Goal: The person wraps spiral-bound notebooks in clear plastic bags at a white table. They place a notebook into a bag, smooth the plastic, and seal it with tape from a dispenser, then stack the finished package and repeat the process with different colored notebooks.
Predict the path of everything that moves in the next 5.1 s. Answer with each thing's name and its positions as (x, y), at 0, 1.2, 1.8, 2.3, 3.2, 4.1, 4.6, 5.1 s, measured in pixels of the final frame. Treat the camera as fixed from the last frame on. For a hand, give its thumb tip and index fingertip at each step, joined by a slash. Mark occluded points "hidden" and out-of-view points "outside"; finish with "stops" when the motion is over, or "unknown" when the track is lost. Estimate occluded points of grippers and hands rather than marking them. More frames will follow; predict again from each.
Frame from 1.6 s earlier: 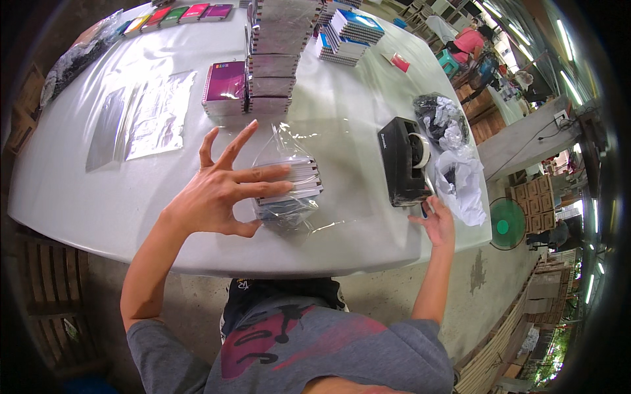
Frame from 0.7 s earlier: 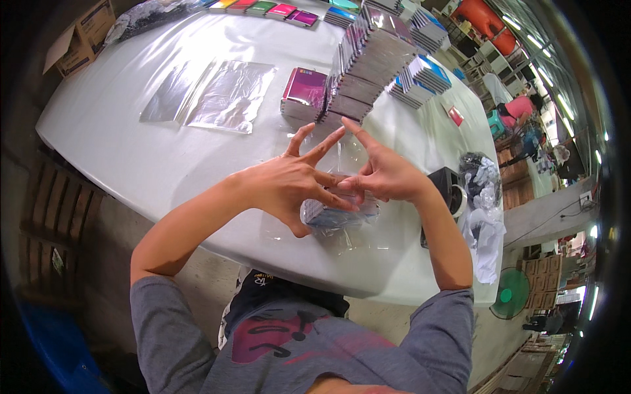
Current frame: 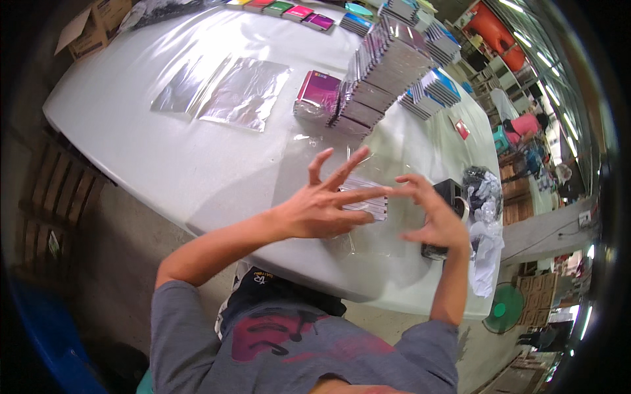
plastic-wrapped bundle of purple spiral notebooks: (359, 202) (344, 208) (344, 205) (346, 208) (360, 207) stops
left hand: (351, 223)/(374, 223) (362, 197)/(358, 183) (382, 156)/(377, 147) (354, 187)/(355, 179) (341, 219)/(359, 210) (337, 220)/(354, 209) (336, 221)/(356, 212) (344, 223)/(364, 197)
right hand: (400, 235)/(392, 189) (370, 187)/(389, 156) (371, 192)/(373, 188) (371, 192)/(372, 186) (446, 241)/(453, 228) (459, 265)/(453, 262) (445, 265)/(446, 263) (365, 213)/(344, 221)

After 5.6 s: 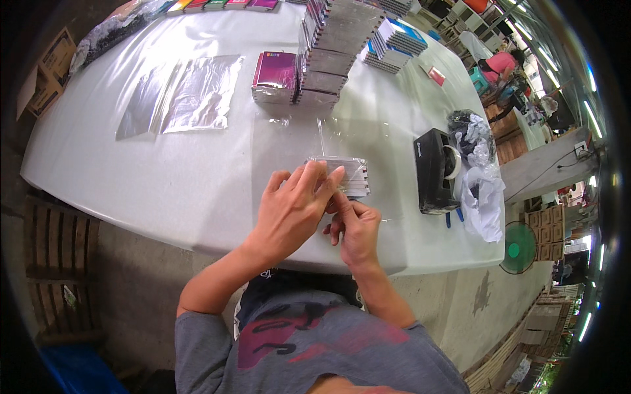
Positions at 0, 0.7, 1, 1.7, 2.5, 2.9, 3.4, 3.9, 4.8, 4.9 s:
plastic-wrapped bundle of purple spiral notebooks: (339, 179) (338, 185) (342, 185) (335, 190) (332, 193) (327, 188) (335, 186) stops
left hand: (319, 205)/(339, 172) (357, 198)/(383, 138) (340, 196)/(375, 130) (339, 221)/(334, 169) (305, 243)/(313, 188) (303, 220)/(342, 193) (297, 227)/(345, 194) (299, 227)/(346, 191) (278, 230)/(347, 201) (277, 231)/(347, 201)
right hand: (340, 193)/(326, 207) (292, 239)/(297, 246) (312, 227)/(289, 205) (359, 218)/(374, 169) (345, 232)/(349, 197) (353, 234)/(339, 206) (350, 154)/(341, 139) (349, 162)/(338, 154) (453, 196)/(447, 201) (453, 196)/(448, 201)

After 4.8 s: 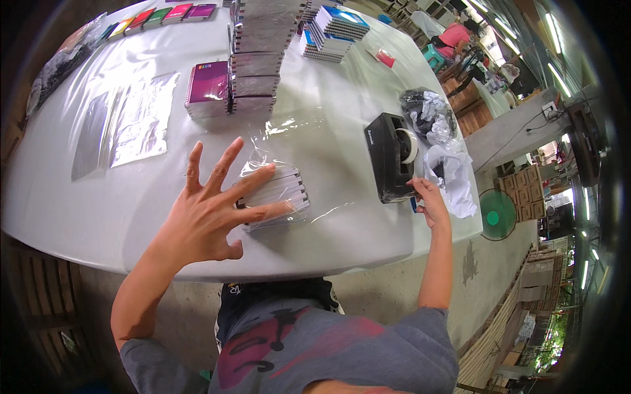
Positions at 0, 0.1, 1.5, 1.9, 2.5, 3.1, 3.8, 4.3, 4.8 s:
left hand: (229, 249)/(290, 210) (228, 250)/(290, 209) (243, 248)/(298, 208) (266, 237)/(288, 206) (278, 182)/(281, 166) (278, 190)/(228, 133) (281, 188)/(233, 134) (272, 163)/(259, 159) (266, 170)/(262, 157)
right hand: (416, 179)/(410, 185) (416, 179)/(411, 185) (322, 180)/(293, 121) (296, 208)/(289, 203) (268, 207)/(299, 123) (297, 169)/(279, 159) (296, 177)/(273, 137) (279, 170)/(279, 164) (281, 169)/(278, 160)

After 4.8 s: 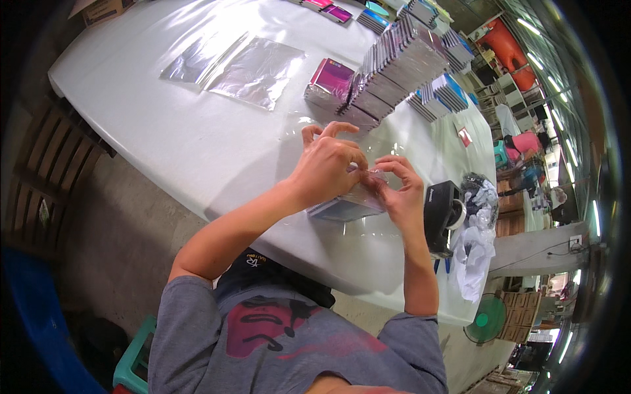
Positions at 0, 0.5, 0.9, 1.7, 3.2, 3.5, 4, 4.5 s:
plastic-wrapped bundle of purple spiral notebooks: (347, 199) (356, 192) (358, 196) (356, 194) (357, 196) (360, 196) (344, 172) (336, 55)
left hand: (360, 174)/(364, 163) (348, 200)/(372, 169) (336, 205)/(358, 194) (339, 203)/(355, 192) (325, 214)/(361, 190) (344, 223)/(370, 188) (326, 189)/(351, 147) (322, 77)/(348, 52)
right hand: (369, 180)/(371, 172) (374, 216)/(365, 195) (461, 253)/(467, 250) (440, 271)/(436, 267) (349, 210)/(337, 217) (338, 214)/(335, 217) (338, 229)/(341, 235) (350, 218)/(369, 202)

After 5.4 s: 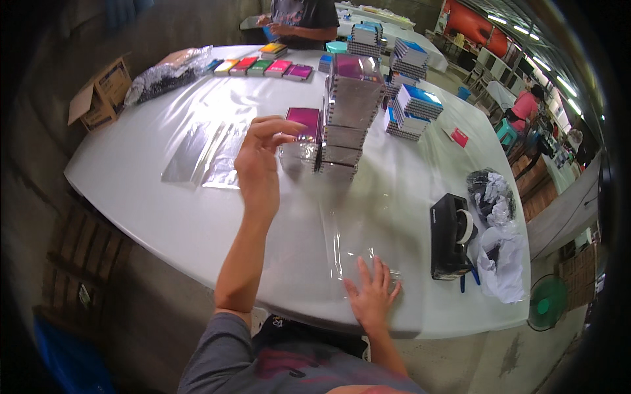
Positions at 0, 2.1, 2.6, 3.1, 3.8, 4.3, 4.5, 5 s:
stack of blue-covered spiral notebooks: (419, 102) (419, 102) (424, 102) (422, 95) (361, 220) (333, 238) (333, 242) (331, 235)
left hand: (250, 149)/(284, 128) (342, 289)/(362, 271) (342, 292)/(361, 273) (340, 291)/(359, 273) (349, 258)/(332, 175) (348, 261)/(321, 220) (349, 263)/(319, 223) (330, 244)/(297, 201)
right hand: (345, 282)/(361, 262) (449, 113)/(447, 133) (433, 100)/(435, 113) (438, 91)/(442, 107) (376, 238)/(394, 198) (322, 257)/(359, 216) (326, 257)/(353, 221) (336, 243)/(348, 219)

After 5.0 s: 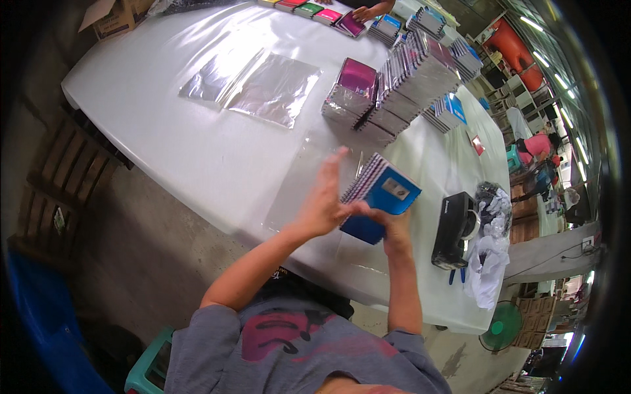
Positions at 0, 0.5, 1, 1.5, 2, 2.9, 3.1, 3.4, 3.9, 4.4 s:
stack of blue-covered spiral notebooks: (379, 198) (363, 205) stops
clear plastic wrapping sheet: (335, 202) (334, 203) (335, 203) (332, 202) (331, 198) (327, 196) (327, 196) (334, 188) (329, 195) (328, 196)
left hand: (369, 207)/(345, 154) (320, 206)/(306, 176) (316, 205)/(304, 175) (306, 178)/(299, 154) (303, 174)/(299, 176) (295, 175)/(286, 148) (294, 178)/(290, 169) (311, 177)/(306, 178) (309, 188)/(312, 177) (309, 188)/(296, 161)
right hand: (369, 207)/(380, 185) (363, 210)/(361, 198) stops

